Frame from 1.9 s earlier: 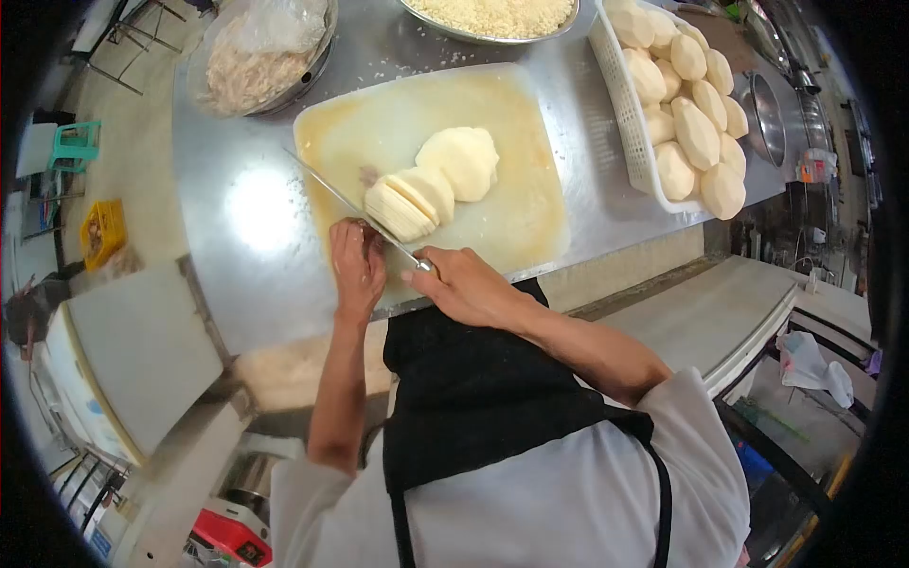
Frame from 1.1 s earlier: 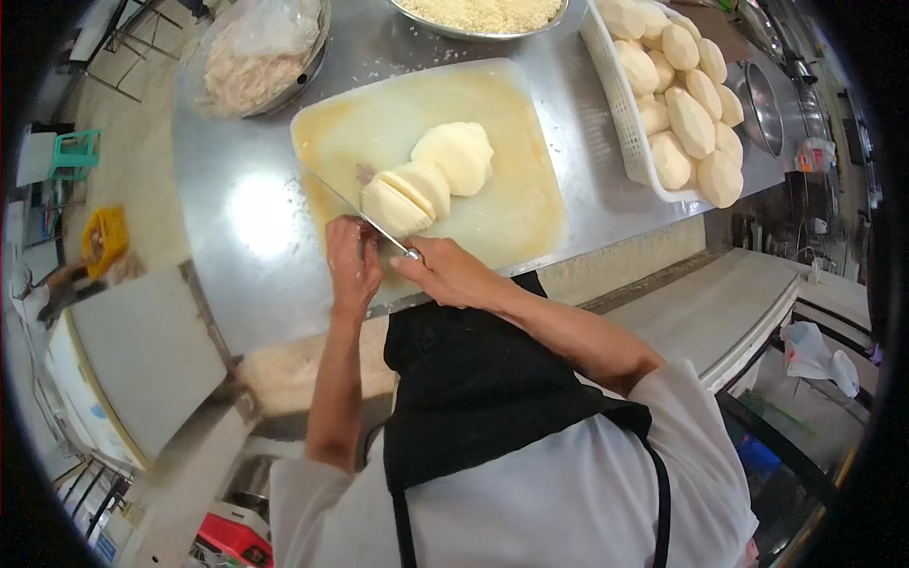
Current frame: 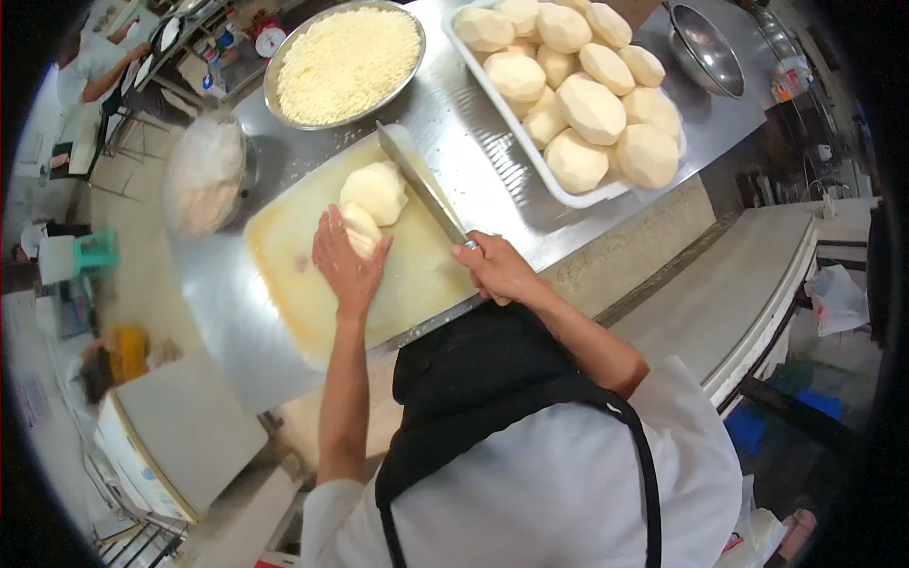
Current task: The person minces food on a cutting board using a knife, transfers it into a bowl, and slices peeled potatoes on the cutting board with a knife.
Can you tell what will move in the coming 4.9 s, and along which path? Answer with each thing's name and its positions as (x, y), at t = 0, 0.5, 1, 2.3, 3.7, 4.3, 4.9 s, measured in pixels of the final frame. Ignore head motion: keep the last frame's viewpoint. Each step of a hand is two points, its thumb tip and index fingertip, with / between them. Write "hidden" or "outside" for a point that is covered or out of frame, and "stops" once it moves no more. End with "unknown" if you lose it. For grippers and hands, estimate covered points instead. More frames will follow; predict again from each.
steel cleaver with wooden handle: (429, 192) (419, 175) (452, 193) (321, 276) (303, 263) (304, 268) (293, 271)
peeled potato: (642, 65) (642, 65) (646, 69) (291, 298) (322, 294) (322, 292) (317, 284)
left hand: (385, 238)/(333, 208) (600, 107)/(598, 76) (639, 81)/(659, 62) (271, 300)/(265, 288) (307, 287)/(306, 272) stops
right hand: (454, 248)/(460, 252) (462, 249)/(461, 246) (497, 263)/(478, 244) (370, 328)/(378, 323) (342, 303)/(361, 301) (340, 312)/(362, 312) (333, 318)/(359, 323)

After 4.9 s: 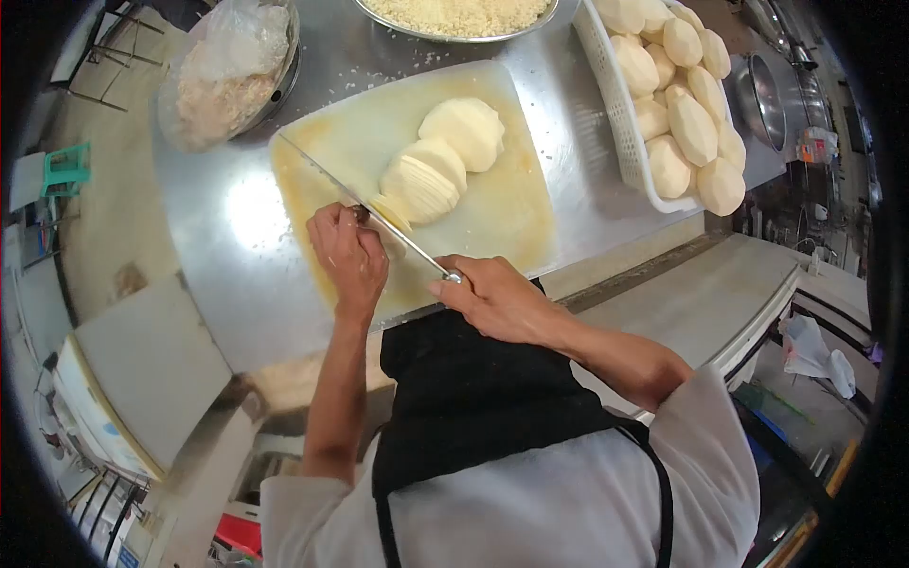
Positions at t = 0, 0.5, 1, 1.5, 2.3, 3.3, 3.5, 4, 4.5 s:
steel cleaver with wooden handle: (369, 210) (362, 201) (361, 204) (370, 217) (389, 237) (368, 230) (372, 235) (381, 250) (352, 232)
peeled potato: (381, 227) (383, 231) (383, 230) (383, 231) (378, 230) (333, 269) (344, 260) (371, 250) (371, 244)
left hand: (360, 230)/(364, 217) (355, 230)/(360, 216) (353, 232)/(356, 219) (352, 234)/(356, 221) (350, 237)/(353, 227) (332, 282)/(301, 268) (342, 268)/(320, 258) (342, 253)/(340, 236) (344, 251)/(342, 234)
right hand: (433, 283)/(447, 288) (411, 268)/(426, 277) (406, 265)/(425, 277) (421, 287)/(438, 297) (451, 314)/(458, 319) (419, 282)/(429, 283) (430, 291)/(443, 289) (455, 314)/(462, 302) (400, 280)/(416, 278)

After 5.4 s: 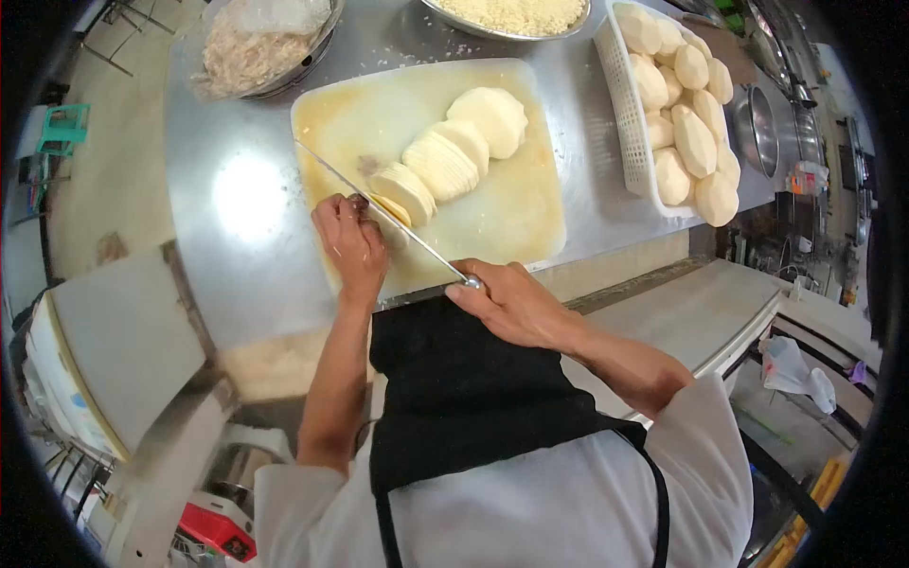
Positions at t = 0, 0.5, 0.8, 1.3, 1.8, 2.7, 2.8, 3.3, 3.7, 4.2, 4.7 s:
steel cleaver with wooden handle: (384, 213) (385, 214) (374, 207) (383, 225) (371, 211) (364, 211) (363, 214) (365, 214) (371, 217) (389, 243) (359, 218)
peeled potato: (389, 210) (389, 210) (389, 209) (387, 211) (388, 208) (394, 207) (394, 209) (390, 191) (390, 212) stops
left hand: (361, 219)/(360, 201) (359, 220)/(358, 204) (359, 223)/(356, 208) (358, 223)/(353, 208) (357, 225)/(354, 210) (347, 224)/(344, 213) (357, 226)/(361, 208) (359, 227)/(358, 203) (357, 234)/(355, 220) stops
right hand: (453, 289)/(461, 284) (447, 290)/(458, 287) (433, 275)/(445, 274) (439, 291)/(454, 291) (427, 280)/(442, 279) (425, 255)/(432, 256) (426, 247)/(433, 242) (393, 217)/(412, 200) (417, 288)/(428, 261) (463, 325)/(467, 301) (420, 291)/(428, 275)

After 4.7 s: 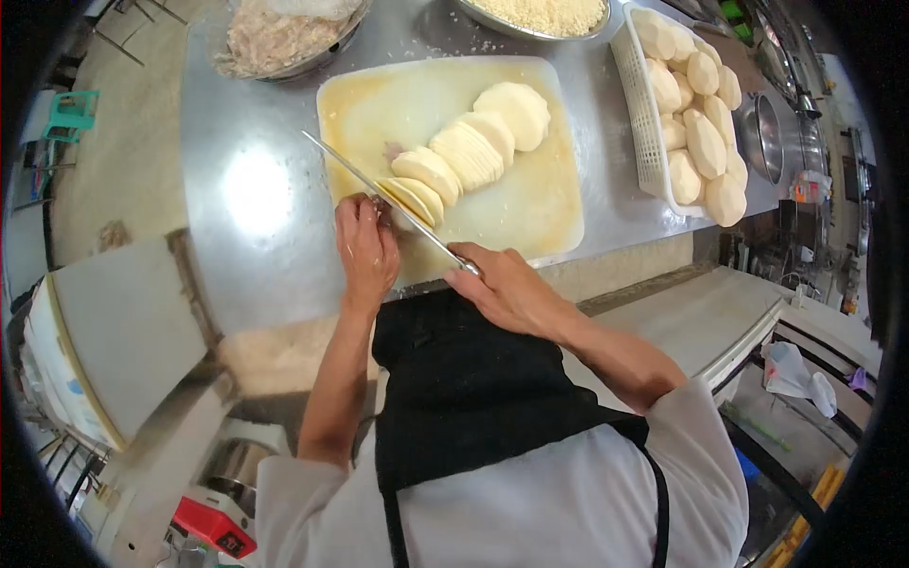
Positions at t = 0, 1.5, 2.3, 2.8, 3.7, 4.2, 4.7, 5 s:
steel cleaver with wooden handle: (389, 199) (377, 200) (381, 208) (384, 217) (363, 204) (368, 217) stops
left hand: (381, 218)/(378, 203) (381, 224)/(378, 209) (379, 229)/(377, 216) (379, 232)/(376, 220) stops
right hand: (450, 273)/(455, 260) (442, 277)/(443, 255) (442, 280)/(454, 276) (447, 295)/(459, 288) (410, 260)/(420, 249) (428, 283)/(441, 277) (427, 289)/(441, 285) (420, 276)/(434, 270)

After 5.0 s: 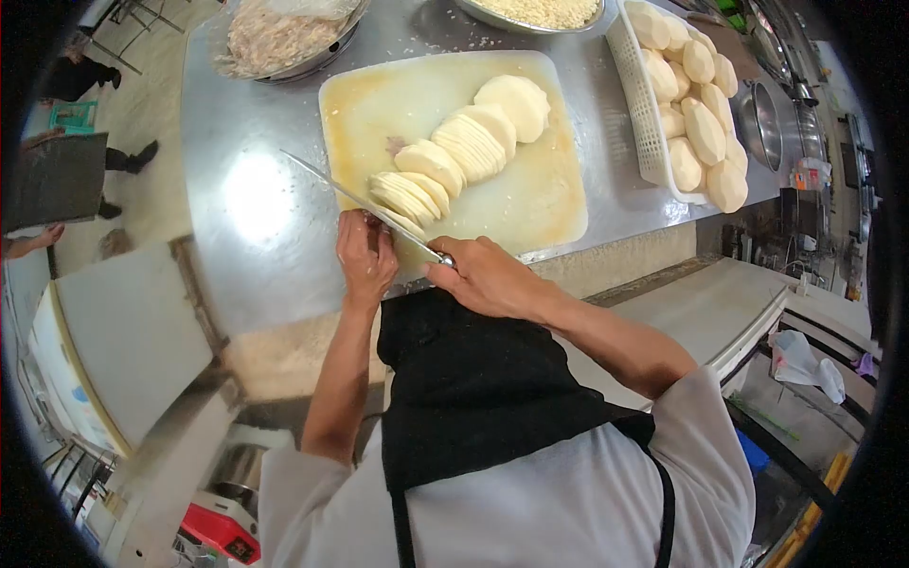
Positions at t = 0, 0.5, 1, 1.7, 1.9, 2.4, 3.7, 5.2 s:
steel cleaver with wooden handle: (368, 207) (370, 202) (514, 176) (602, 172) (593, 157) (558, 139) (599, 147) (566, 145)
peeled potato: (409, 196) (407, 189) (400, 190) (376, 176) (361, 181) (439, 181) (409, 194) (409, 194)
left hand: (379, 229)/(375, 213) (382, 226)/(376, 213) (427, 215)/(383, 179) (419, 200)/(381, 160) (385, 196)/(360, 166) (491, 167)/(484, 143) (503, 96)/(498, 92) (376, 241)/(360, 217)
right hand: (427, 267)/(441, 262) (402, 250)/(413, 239) (534, 264)/(528, 236) (601, 235)/(581, 219) (591, 235)/(576, 216) (577, 220)/(589, 176) (596, 220)/(590, 200) (524, 224)/(531, 222)

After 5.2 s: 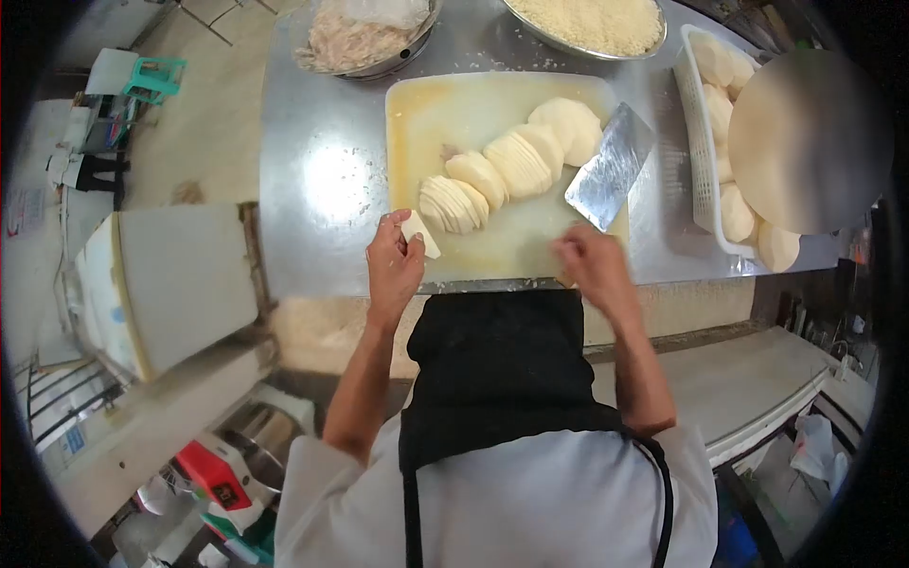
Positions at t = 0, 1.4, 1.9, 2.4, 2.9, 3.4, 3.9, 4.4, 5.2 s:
steel cleaver with wooden handle: (608, 173) (607, 172) (632, 190) (655, 210) (669, 203) (670, 201) (640, 179) (631, 161) (624, 156)
peeled potato: (454, 202) (468, 195) (488, 193) (548, 185) (548, 185) (548, 185) (548, 185) (468, 210) (447, 224)
left hand: (416, 237)/(406, 213) (484, 218)/(463, 162) (499, 221)/(460, 156) (606, 159)/(602, 104) (601, 166)/(605, 109) (592, 168)/(602, 126) (580, 136)/(582, 98) (451, 168)/(447, 142) (385, 214)/(379, 192)
right hand: (554, 246)/(564, 246) (584, 230)/(616, 217) (618, 265)/(627, 257) (638, 296)/(649, 288) (651, 281)/(664, 275) (651, 281)/(665, 275) (639, 255)/(646, 242) (637, 243)/(634, 225) (627, 238)/(628, 220)

